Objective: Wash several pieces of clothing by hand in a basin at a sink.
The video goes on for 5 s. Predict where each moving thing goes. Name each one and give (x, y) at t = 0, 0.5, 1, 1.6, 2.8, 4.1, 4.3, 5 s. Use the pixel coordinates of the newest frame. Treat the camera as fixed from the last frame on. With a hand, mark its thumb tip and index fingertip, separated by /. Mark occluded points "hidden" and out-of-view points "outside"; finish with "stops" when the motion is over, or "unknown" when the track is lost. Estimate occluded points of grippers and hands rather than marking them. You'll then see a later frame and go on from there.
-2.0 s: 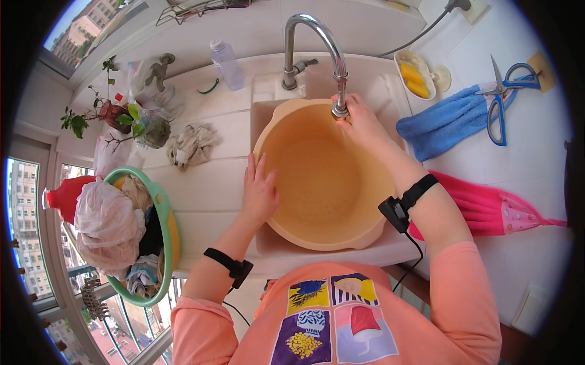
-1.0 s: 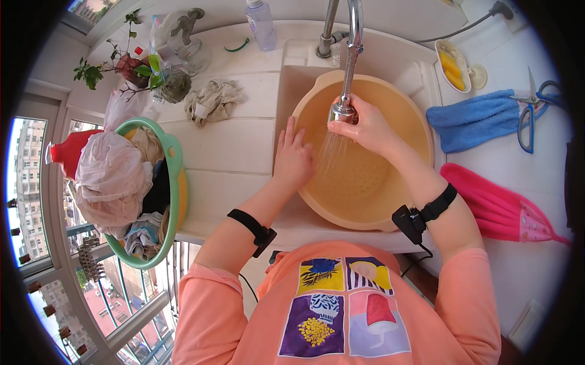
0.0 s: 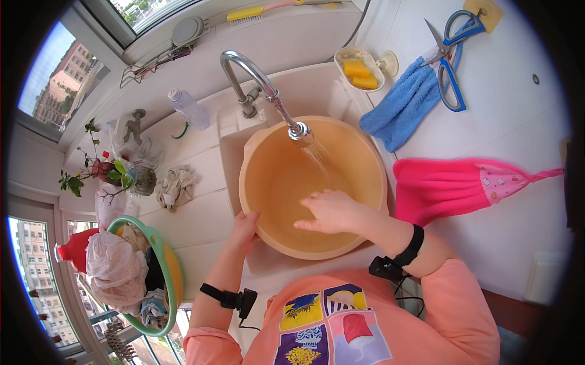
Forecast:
peach plastic basin: (313, 187) (312, 182) (308, 195) (313, 186) (308, 173) (296, 185) (294, 186) (296, 194)
left hand: (258, 208)/(260, 208) (245, 181)/(246, 181) (262, 200)/(252, 205) (252, 180)/(256, 191) (225, 173)/(237, 180) (242, 235)/(248, 232) (247, 236)/(247, 234) (255, 238)/(246, 244)
right hand: (303, 224)/(305, 197) (319, 212)/(326, 202) (308, 176)/(314, 160) (359, 186)/(355, 138) (377, 185)/(372, 149) (319, 240)/(320, 229) (307, 155)/(310, 134) (274, 183)/(273, 167)

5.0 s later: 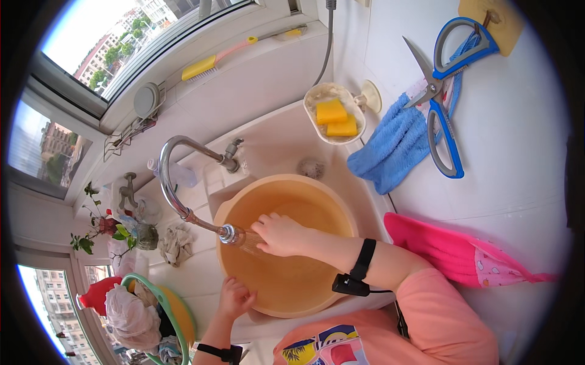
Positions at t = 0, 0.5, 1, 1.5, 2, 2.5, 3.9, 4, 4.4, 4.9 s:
chrome swivel faucet spout: (166, 178) (166, 178) (166, 178) (175, 199) (193, 166) (167, 186) stops
peach plastic basin: (288, 246) (288, 239) (260, 280) stops
pale pink garment: (133, 318) (133, 318) (133, 318) (133, 318) (133, 318) (133, 318) (193, 305) (234, 283) (301, 256) (287, 286)
left hand: (254, 289)/(245, 295) (244, 274)/(241, 268) (230, 259)/(235, 240) (234, 255)/(235, 233) (240, 251)/(237, 232) (199, 311)/(192, 304) (217, 311)/(201, 291) (236, 296)/(227, 276) (268, 279)/(262, 267) (220, 323)/(211, 316)
right hand: (261, 243)/(260, 227) (267, 219)/(263, 202) (256, 235)/(249, 216) (238, 240)/(230, 222) (253, 216)/(236, 202) (239, 278)/(220, 260) (149, 355)/(113, 322) (209, 335)/(183, 303) (303, 242)/(314, 219) (253, 301)/(241, 284)

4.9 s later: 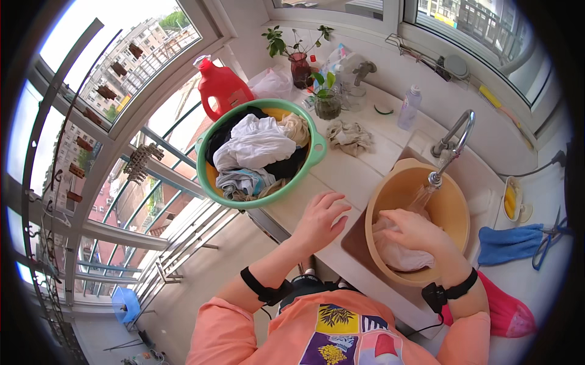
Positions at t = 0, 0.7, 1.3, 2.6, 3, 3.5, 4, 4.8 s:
pale pink garment: (400, 248) (417, 228) (427, 215) stops
white garment: (254, 144) (249, 138) (434, 135) (409, 236) (398, 243) stops
beige garment: (294, 129) (294, 129) (294, 129) (294, 129) (294, 129) (269, 133) (371, 152) (481, 210)
left hand: (342, 217)/(347, 205) (242, 160)/(226, 135) (358, 135)/(362, 109) (384, 236)/(391, 223) (305, 190)/(309, 176) (251, 176)/(250, 162) (340, 181)/(345, 139) (420, 239)/(426, 225)
right hand: (387, 231)/(387, 213) (260, 131)/(261, 117) (508, 95)/(510, 74) (438, 254)/(444, 249) (344, 177)/(337, 160) (303, 135)/(291, 122) (410, 143)/(402, 111) (536, 196)/(535, 175)

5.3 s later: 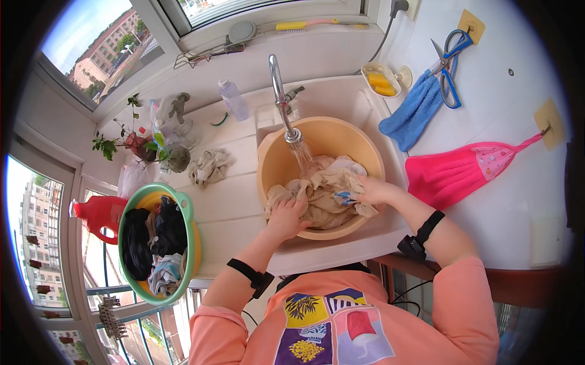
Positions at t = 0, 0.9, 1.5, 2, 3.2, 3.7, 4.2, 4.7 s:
beige garment: (320, 196) (339, 205) stops
black garment: (136, 243) (136, 243) (135, 247) (121, 186) (317, 146) (324, 171) (322, 192) (329, 201)
left hand: (308, 210)/(301, 194) (162, 266)/(155, 257) (145, 290)/(136, 281) (145, 226)/(115, 211) (306, 172)/(271, 120) (305, 192)/(290, 164) (316, 224)/(318, 209) (219, 241)/(210, 219)
right hand: (358, 190)/(358, 175) (175, 238)/(164, 233) (134, 248)/(127, 244) (94, 170)/(90, 157) (357, 130)/(332, 102) (366, 127)/(364, 123) (359, 200)/(358, 194) (251, 205)/(240, 197)

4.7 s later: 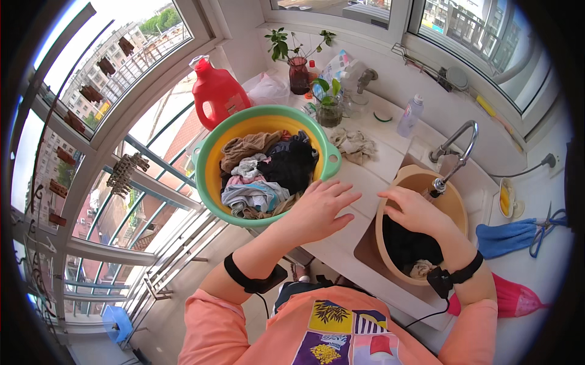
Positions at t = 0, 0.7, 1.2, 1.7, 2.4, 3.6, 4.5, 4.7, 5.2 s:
bunch of striped blue, pink and black clothes: (254, 190) (253, 177) (255, 177) (264, 165) (481, 190) (411, 236) (403, 230) stops
left hand: (348, 215)/(356, 191) (265, 201)/(258, 181) (262, 198)/(248, 172) (271, 201)/(248, 149) (457, 182)/(452, 156) (390, 251)/(396, 239) (357, 231)/(367, 217) (267, 197)/(275, 192) (243, 184)/(243, 175)
right hand: (389, 209)/(383, 195) (286, 171)/(274, 153) (278, 210)/(263, 164) (283, 158)/(279, 134) (506, 190)/(503, 172) (412, 269)/(416, 247) (383, 221)/(380, 210) (301, 211)/(290, 196) (274, 154)/(270, 147)

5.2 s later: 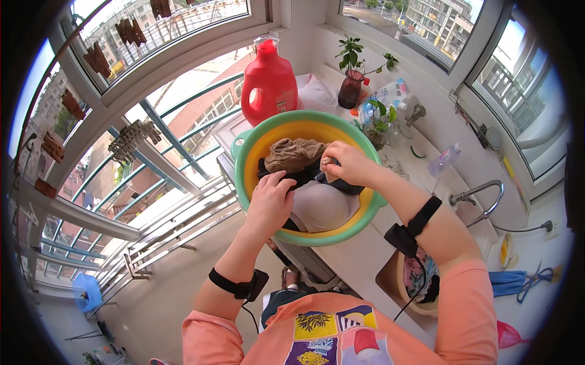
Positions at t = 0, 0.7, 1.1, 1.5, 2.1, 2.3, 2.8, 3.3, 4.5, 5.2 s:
brown fuzzy cloth: (294, 154) (382, 136) (476, 238) (431, 273) (428, 268) (421, 278) (421, 278) (421, 278) (421, 278) hidden
dark blue-gray garment: (340, 181) (340, 181) (340, 181) (340, 181) (340, 181) (340, 181) (313, 168) (362, 154) (430, 279) (434, 282)
left hand: (292, 193)/(294, 183) (347, 187)/(308, 129) (432, 223)/(432, 209) (411, 285)/(421, 273) (420, 274)/(420, 264) (403, 249)/(407, 232) (314, 197)/(314, 189) (326, 184)/(317, 150) (407, 283)/(418, 272) (400, 256)/(408, 242)
right hand: (328, 168)/(325, 160) (424, 116)/(412, 107) (520, 229)/(515, 223) (443, 294)/(447, 277) (426, 281)/(423, 271) (424, 244)/(420, 231) (348, 181)/(334, 168) (405, 139)/(418, 138) (435, 297)/(436, 281) (425, 253)/(421, 238)

